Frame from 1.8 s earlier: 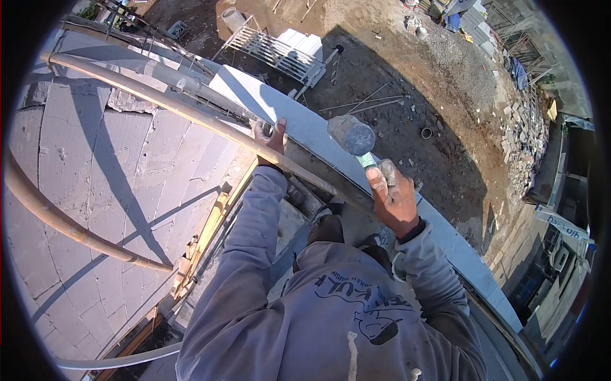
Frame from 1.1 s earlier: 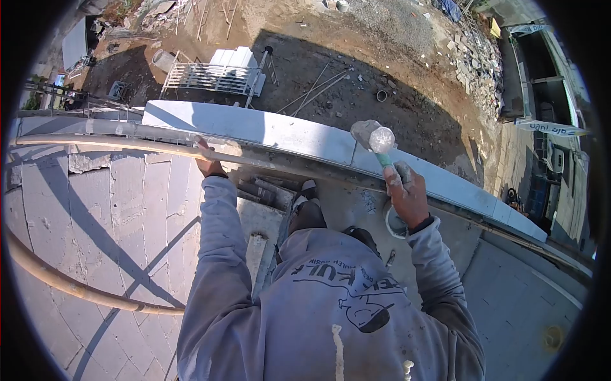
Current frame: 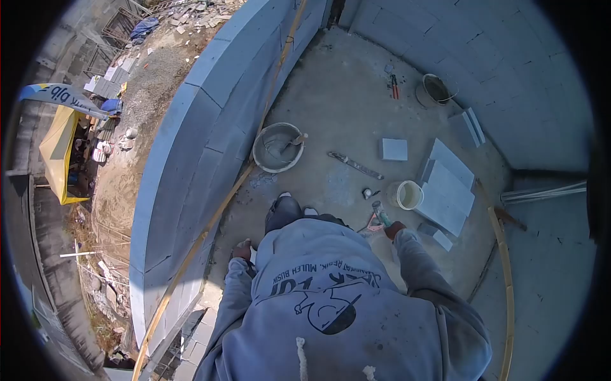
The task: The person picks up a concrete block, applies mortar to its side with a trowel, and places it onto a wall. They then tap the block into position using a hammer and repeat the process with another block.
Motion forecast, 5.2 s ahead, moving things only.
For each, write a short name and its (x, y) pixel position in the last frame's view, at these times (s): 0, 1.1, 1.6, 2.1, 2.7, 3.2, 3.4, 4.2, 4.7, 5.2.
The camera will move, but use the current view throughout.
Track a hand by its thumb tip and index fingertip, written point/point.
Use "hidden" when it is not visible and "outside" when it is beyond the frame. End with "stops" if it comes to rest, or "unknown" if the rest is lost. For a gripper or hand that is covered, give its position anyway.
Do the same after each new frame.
green-handled hammer: (382, 216) (392, 183) stops
wooden-handled mortar trowel: (292, 144) (292, 144) (292, 144) (292, 144) (286, 143) (283, 136) (289, 143) (295, 148) stops
small cut light-grey concrete block: (394, 150) (394, 150) (394, 150) (394, 150) (394, 150) (394, 150) (394, 150) (392, 150) (381, 148) (349, 162)
left hand: (250, 239)/(248, 243) (386, 138)/(379, 137) (358, 152)/(352, 152) (351, 163)/(344, 164) (258, 219)/(256, 222) (292, 230)/(291, 232) (299, 210)/(298, 213) (386, 140)/(377, 140) (373, 143)/(365, 153) (342, 153)/(333, 160)
right hand: (384, 230)/(390, 232) (403, 179)/(402, 184) (400, 173)/(401, 175) (380, 153)/(383, 153) (291, 144)/(292, 141) (290, 135)/(292, 134) (299, 148)/(301, 146) (404, 147)/(408, 154) (394, 140)/(394, 145) (356, 142)/(357, 146)

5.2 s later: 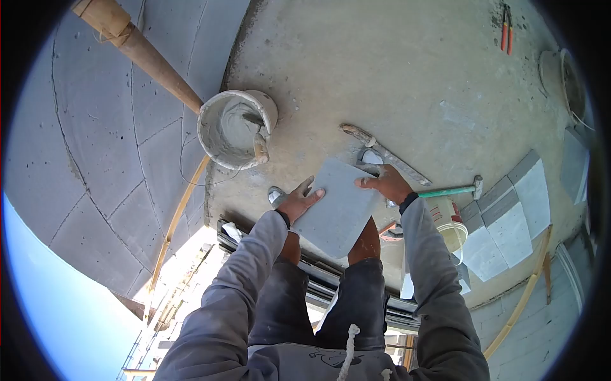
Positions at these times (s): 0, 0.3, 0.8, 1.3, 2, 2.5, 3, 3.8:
wooden-handled mortar trowel: (258, 135) (258, 135) (236, 127) (236, 132) (219, 165) (121, 265) (91, 369) outside
small cut light-grey concrete block: (336, 208) (301, 229) (259, 240) (253, 237) (266, 228) (193, 227) (104, 309) (107, 331)
left hand: (323, 192)/(315, 182) (275, 219)/(290, 222) (236, 242)/(254, 238) (234, 241)/(251, 236) (240, 236)/(262, 226) (172, 237)/(186, 215) (107, 317)/(99, 296) (117, 343)/(106, 327)
right hand: (360, 180)/(370, 174) (272, 174)/(292, 160) (241, 141)/(245, 134) (242, 154)/(246, 143) (238, 211)/(253, 196) (151, 342)/(140, 327) unknown

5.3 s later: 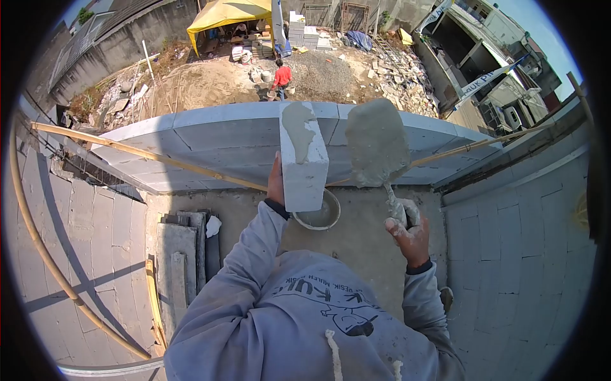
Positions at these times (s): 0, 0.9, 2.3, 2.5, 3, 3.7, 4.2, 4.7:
wooden-handled mortar trowel: (381, 160) (395, 186) (388, 189) (360, 188) (377, 216) (341, 216) (321, 217) (321, 217)
small cut light-grey concrete block: (304, 157) (356, 166) (343, 175) (333, 168) (325, 172) (275, 211) (245, 220) (179, 205)
left hand: (280, 158)/(303, 153) (341, 169)/(357, 166) (326, 180)/(342, 177) (322, 175)/(341, 171) (305, 180)/(325, 175) (256, 217)/(274, 207) (223, 228)/(238, 219) (157, 208)/(166, 201)
right hand: (388, 222)/(393, 208) (371, 235)/(394, 225) (401, 233)/(400, 233) (382, 228)/(379, 231) (399, 249)/(398, 248) (341, 228)/(344, 228) (335, 207)/(338, 206) (184, 150)/(192, 132)

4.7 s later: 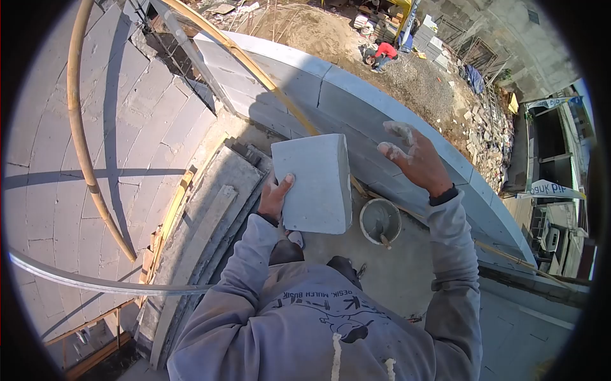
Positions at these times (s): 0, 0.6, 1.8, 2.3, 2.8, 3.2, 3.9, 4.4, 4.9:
small cut light-grey concrete block: (312, 184) (250, 93) (199, 2) (188, 25) (188, 40) (192, 43) stops
left hand: (286, 173)/(292, 164) (217, 103)/(204, 82) (188, 163)/(193, 166) (198, 159)/(203, 164) (179, 101)/(184, 104) (172, 65)/(179, 66) (184, 56)/(190, 59) stops
right hand: (383, 151)/(391, 131) (255, 74)/(259, 36) outside (186, 16)/(191, 5) (190, 31)/(189, 29) (195, 36)/(195, 33) (194, 31)/(194, 31) (189, 31)/(192, 30) (199, 31)/(197, 31)

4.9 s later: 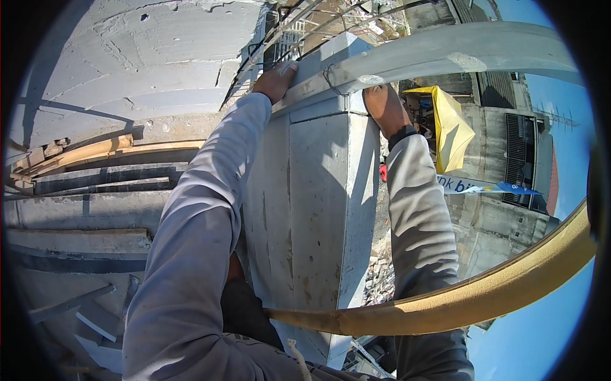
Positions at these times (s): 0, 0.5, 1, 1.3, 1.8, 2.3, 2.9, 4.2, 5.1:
small cut light-grey concrete block: (330, 74) (331, 74) (331, 73) (336, 71) (340, 68) (342, 69) (342, 68) (330, 70) (340, 70)
left hand: (296, 66)/(291, 63) (296, 68)/(291, 64) (294, 61)/(290, 64) (348, 53)/(332, 61) (330, 62)/(335, 62) (330, 63)/(331, 67) (335, 63)/(333, 70) (306, 48)/(299, 56) (364, 46)/(345, 36)
right hand: (369, 92)/(368, 84) (368, 89)/(368, 86) (365, 84)/(368, 85) (363, 76)/(373, 80) (359, 78)/(370, 76) (363, 77)/(367, 73) (364, 75)/(366, 74) (366, 88)/(363, 75) (366, 83)/(364, 73)

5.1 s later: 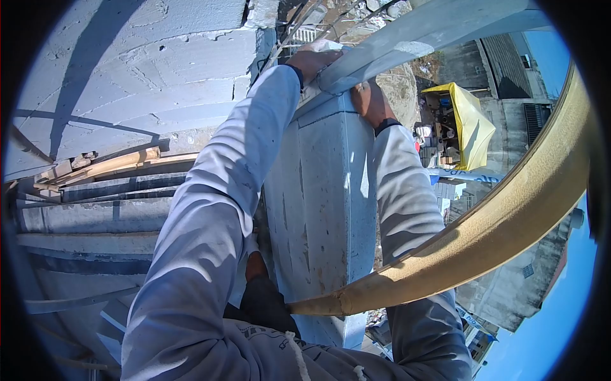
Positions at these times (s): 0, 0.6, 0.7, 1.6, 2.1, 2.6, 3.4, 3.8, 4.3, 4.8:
right hand: (355, 85)/(354, 76) (353, 83)/(351, 74) (351, 81)/(359, 76) (349, 80)/(365, 73) (350, 79)/(368, 75) (350, 78)/(368, 74) (365, 91)/(376, 76) (352, 110)/(368, 86) (345, 115)/(358, 93) (437, 248)/(442, 237)

